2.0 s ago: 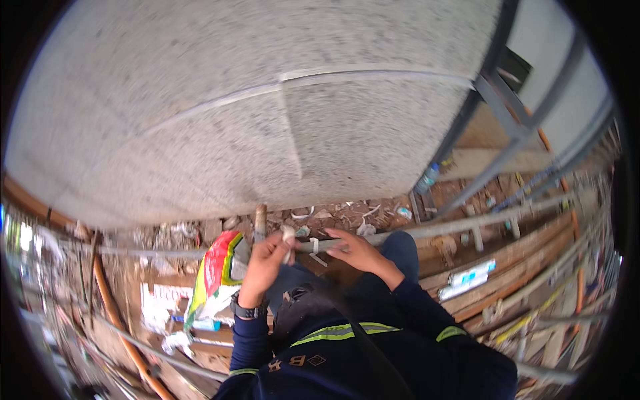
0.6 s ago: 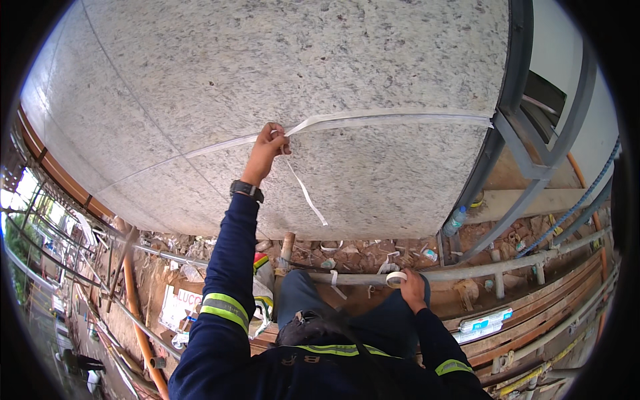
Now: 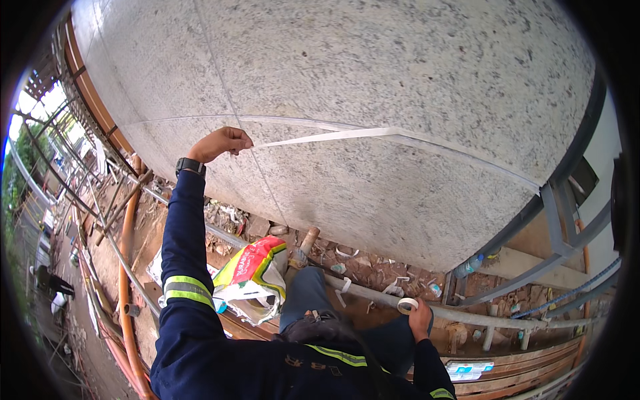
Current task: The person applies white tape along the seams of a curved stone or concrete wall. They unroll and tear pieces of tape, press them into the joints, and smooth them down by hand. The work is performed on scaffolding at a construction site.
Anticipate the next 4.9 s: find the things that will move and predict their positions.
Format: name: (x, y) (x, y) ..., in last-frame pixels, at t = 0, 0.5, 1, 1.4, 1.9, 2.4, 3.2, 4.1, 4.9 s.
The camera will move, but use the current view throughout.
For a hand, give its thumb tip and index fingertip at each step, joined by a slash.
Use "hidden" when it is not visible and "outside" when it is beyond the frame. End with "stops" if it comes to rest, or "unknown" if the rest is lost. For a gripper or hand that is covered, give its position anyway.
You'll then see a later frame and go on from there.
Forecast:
strip of white masking tape: (322, 137) (285, 120) (283, 111) stops
left hand: (250, 145)/(250, 148) (230, 122)/(227, 121) (241, 107)/(238, 106) (243, 110)/(240, 109) (244, 111)/(241, 110) stops

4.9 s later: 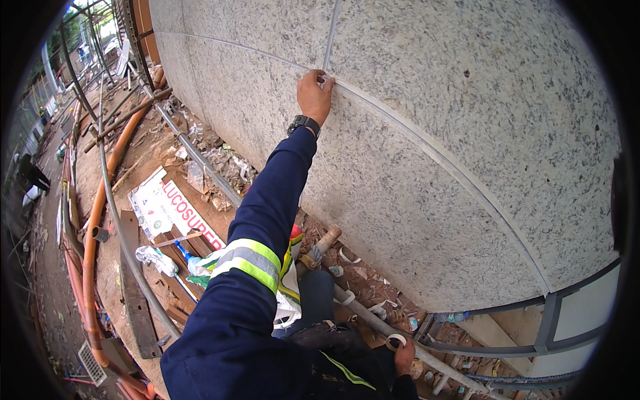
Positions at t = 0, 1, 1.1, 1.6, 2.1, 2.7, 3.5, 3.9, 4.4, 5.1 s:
roll of white masking tape: (396, 342) (395, 342) (394, 342) (393, 342) (392, 339) (387, 336) (390, 333) (428, 303) (468, 225) (448, 237)
strip of white masking tape: (368, 95) (368, 97) (367, 98) (364, 97) (358, 104) (358, 104) (397, 192) (405, 204) (415, 216) (403, 218)
left hand: (332, 81)/(324, 76) (334, 75)/(323, 73) (343, 81)/(325, 73) (334, 77)/(311, 72) (306, 73)/(292, 70) (447, 197)/(444, 181) (475, 185)/(473, 173) (475, 188)/(476, 179) (477, 190)/(478, 183) (482, 192)/(476, 187)
right hand: (401, 343)/(404, 338) (399, 343)/(403, 339) (398, 343)/(403, 339) (397, 344)/(402, 339) (397, 341)/(402, 337) (393, 338)/(396, 336) (395, 334)/(396, 334) (431, 302)/(435, 295) (473, 219)/(487, 193) (474, 220)/(487, 188)

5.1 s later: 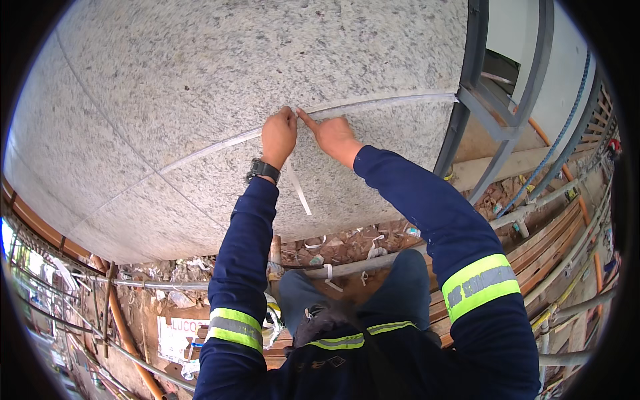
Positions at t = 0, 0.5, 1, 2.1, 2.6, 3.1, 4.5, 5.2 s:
roll of white masking tape: (315, 165) (316, 180) (399, 261) (334, 240) (325, 244) (333, 247) (332, 245) (335, 241)
strip of white masking tape: (298, 184) (297, 214) hidden hidden hidden hidden hidden hidden
left hand: (295, 115)/(290, 117) (302, 206)/(299, 206) (340, 224)/(333, 212) (322, 251)/(318, 231) (311, 243)/(316, 226) (329, 253)/(318, 229) (304, 242)/(312, 227) (336, 255)/(338, 249)
right hand: (324, 133)/(301, 106) (333, 172)/(326, 152) (402, 255)/(396, 251) (348, 255)/(345, 237) (344, 261)/(338, 236) (345, 260)/(336, 239) (349, 257)/(351, 239) (345, 262)/(350, 249)

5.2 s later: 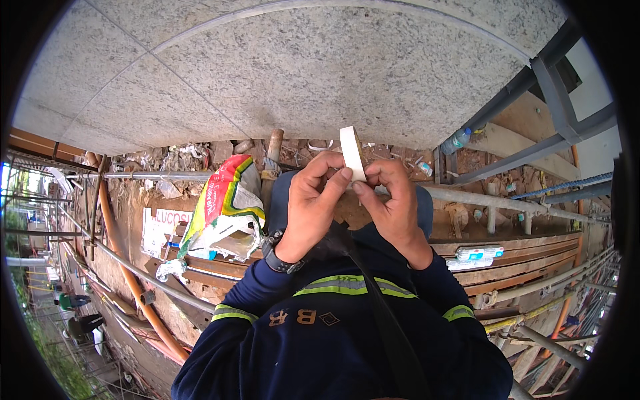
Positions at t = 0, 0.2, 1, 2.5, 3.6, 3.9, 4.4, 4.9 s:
roll of white masking tape: (352, 155) (362, 154) (349, 172) (337, 150) (333, 174) (336, 166) (343, 170) (344, 158)
left hand: (349, 174)/(353, 167) (339, 169)/(347, 166) (349, 196)/(352, 183) (352, 183)/(355, 170) (306, 182)/(319, 169) (322, 189)/(330, 174) (342, 192)/(346, 175) (349, 181)/(348, 179)
right hand: (356, 184)/(368, 171) (360, 182)/(372, 167) (365, 187)/(366, 178) (370, 172)/(374, 166) (394, 173)/(390, 166) (366, 175)/(369, 155) (367, 177)/(369, 167) (375, 169)/(374, 162)

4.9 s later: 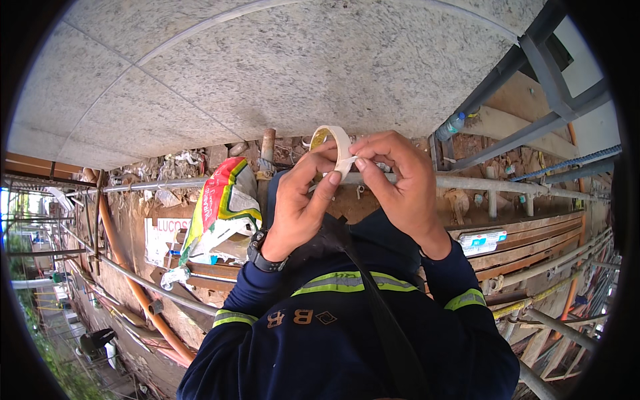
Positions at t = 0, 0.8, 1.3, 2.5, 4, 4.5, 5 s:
roll of white masking tape: (331, 152) (339, 157) (343, 169) (338, 186) (338, 192) (334, 199) (338, 194)
left hand: (338, 175)/(337, 174) (331, 186)/(331, 183) (328, 190)/(329, 193) (319, 199)/(325, 198) (329, 212)/(334, 199) (302, 217)/(317, 214) (318, 207)/(324, 218)
right hand: (364, 161)/(362, 154) (381, 140)/(381, 135) (392, 131)/(392, 129) (420, 124)/(415, 120) (454, 112)/(448, 108) (461, 110)/(456, 105) (484, 115)/(478, 109)

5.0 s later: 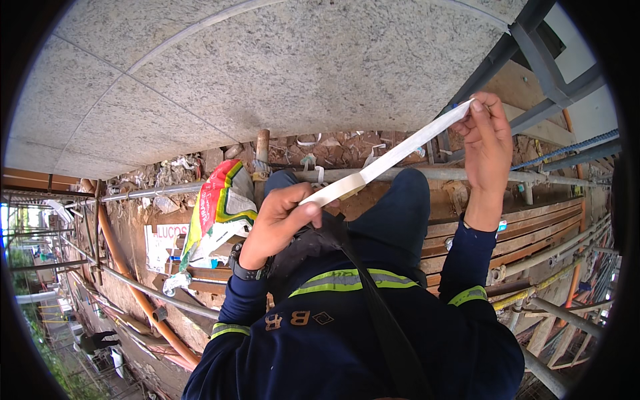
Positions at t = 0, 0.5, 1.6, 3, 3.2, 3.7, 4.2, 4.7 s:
roll of white masking tape: (332, 191) (366, 215) (320, 188) (266, 174) (264, 173) (227, 155) (173, 159) (183, 173)
left hand: (313, 205)/(319, 216) (375, 202)/(378, 202) (329, 179)/(323, 165) (254, 152)/(254, 143) (252, 150)/(251, 143) (208, 140)/(206, 130) (149, 148)/(153, 138) (158, 155)/(157, 139)
right hand: (476, 104)/(470, 98) (480, 106)/(469, 94) (341, 194)/(340, 156) (362, 144)/(360, 133) (363, 144)/(357, 127) (377, 145)/(368, 127) (373, 187)/(359, 171) (351, 194)/(348, 175)

